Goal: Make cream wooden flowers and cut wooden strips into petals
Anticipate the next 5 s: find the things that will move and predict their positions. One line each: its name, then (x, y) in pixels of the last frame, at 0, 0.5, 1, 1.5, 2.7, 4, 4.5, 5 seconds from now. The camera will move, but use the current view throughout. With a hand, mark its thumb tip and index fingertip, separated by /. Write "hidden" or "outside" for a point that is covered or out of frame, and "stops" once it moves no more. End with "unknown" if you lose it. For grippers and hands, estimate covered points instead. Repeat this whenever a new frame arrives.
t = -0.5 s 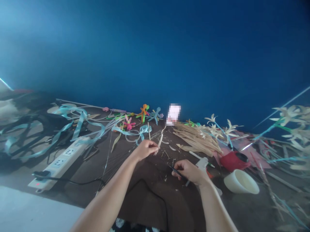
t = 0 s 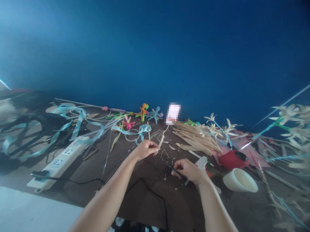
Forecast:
black-handled scissors: (176, 171) (174, 174) (180, 150) (181, 150) (170, 160) stops
cream wooden strip: (162, 140) (160, 138) (163, 137) (174, 152) (158, 133) stops
left hand: (159, 150)/(160, 151) (158, 147)/(159, 149) (163, 148)/(164, 148) (171, 161)/(173, 160) (159, 142)/(159, 144) (158, 142)/(158, 144) stops
right hand: (173, 173)/(174, 174) (173, 176)/(175, 176) (173, 155)/(175, 153) (175, 153)/(179, 151) (167, 162)/(169, 163) (166, 163)/(171, 166) stops

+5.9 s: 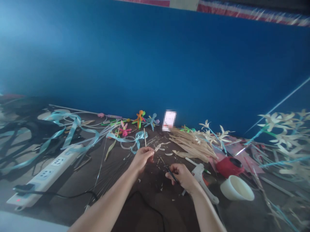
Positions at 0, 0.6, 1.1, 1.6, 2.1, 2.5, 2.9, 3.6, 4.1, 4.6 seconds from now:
cream wooden strip: (158, 147) (161, 149) (161, 154) (161, 153) (155, 155) (155, 156) (155, 153) (155, 152) (155, 152) (156, 155)

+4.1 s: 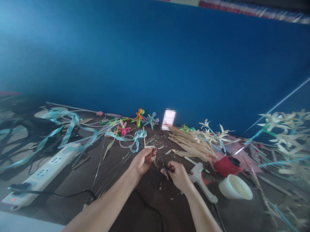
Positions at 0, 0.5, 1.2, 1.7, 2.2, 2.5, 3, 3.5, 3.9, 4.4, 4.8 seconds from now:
black-handled scissors: (165, 168) (168, 170) (167, 170) (167, 170) (170, 168) (174, 159) (175, 159) (166, 161) (166, 162) stops
cream wooden strip: (154, 151) (155, 155) (155, 155) (154, 155) (156, 156) (163, 163) (165, 166) (159, 157) stops
left hand: (152, 149)/(153, 148) (153, 150)/(153, 151) (153, 152)/(153, 153) (154, 151)/(152, 153) (156, 158)/(157, 158) (164, 173)/(165, 173) (167, 168)/(167, 170) (160, 155)/(159, 155) (157, 153)/(156, 155) stops
right hand: (162, 171)/(169, 173) (164, 172)/(169, 175) (164, 174)/(171, 175) (164, 174)/(171, 175) (166, 168)/(170, 168) (168, 165)/(172, 160) (167, 164)/(173, 161) (166, 168)/(170, 166) (165, 171)/(171, 169) stops

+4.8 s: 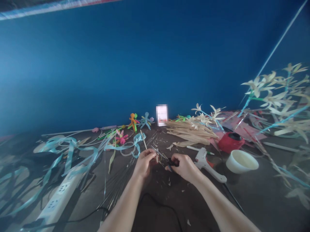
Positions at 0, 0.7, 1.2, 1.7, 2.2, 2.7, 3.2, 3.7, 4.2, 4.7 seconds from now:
black-handled scissors: (167, 160) (169, 164) stops

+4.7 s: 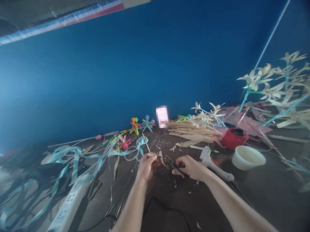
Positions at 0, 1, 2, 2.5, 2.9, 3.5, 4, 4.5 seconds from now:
black-handled scissors: (175, 166) (175, 165) (175, 165) (174, 165) (172, 164) (172, 164) (178, 155) (175, 158)
cream wooden strip: (161, 157) (159, 156) (156, 154) (157, 154) (158, 153) (159, 153) (164, 157) (167, 159)
left hand: (157, 156)/(157, 157) (154, 154)/(155, 155) (151, 153)/(151, 154) (154, 153)/(155, 155) (157, 154)/(158, 156) (157, 154)/(159, 156) (163, 158)/(164, 161) (169, 162)/(169, 165)
right hand: (174, 173)/(181, 172) (174, 173)/(181, 172) (176, 171)/(180, 175) (177, 169)/(180, 175) (175, 167)/(176, 175) (173, 167)/(176, 174) (172, 164)/(174, 158) (170, 166)/(175, 159)

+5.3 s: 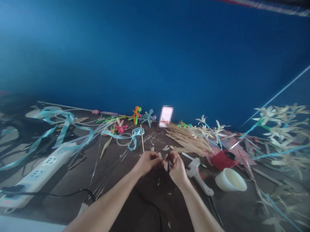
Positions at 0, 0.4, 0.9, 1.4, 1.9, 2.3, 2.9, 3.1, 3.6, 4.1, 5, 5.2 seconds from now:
cream wooden strip: (161, 157) (164, 155) (162, 157) (157, 154) (160, 156) (161, 156) (160, 156) (161, 157) (161, 157) (162, 158) (152, 146) (152, 146)
left hand: (162, 158)/(162, 162) (162, 157)/(161, 159) (162, 159)/(163, 160) (158, 152)/(158, 156) (161, 156)/(160, 159) (161, 155)/(161, 159) (162, 157)/(161, 160) (161, 155)/(160, 157) (162, 157)/(161, 159) (163, 159)/(161, 160) (152, 146)/(152, 148) (152, 146)/(152, 149)
right hand: (162, 162)/(168, 157) (166, 158)/(172, 156) (163, 160)/(169, 157) (163, 162)/(167, 159) (163, 162)/(168, 157) (164, 162)/(169, 158) (164, 162)/(168, 157) (164, 161)/(169, 157) (163, 162)/(167, 156) (162, 162)/(167, 158) (164, 167)/(168, 166) (164, 167)/(168, 167)

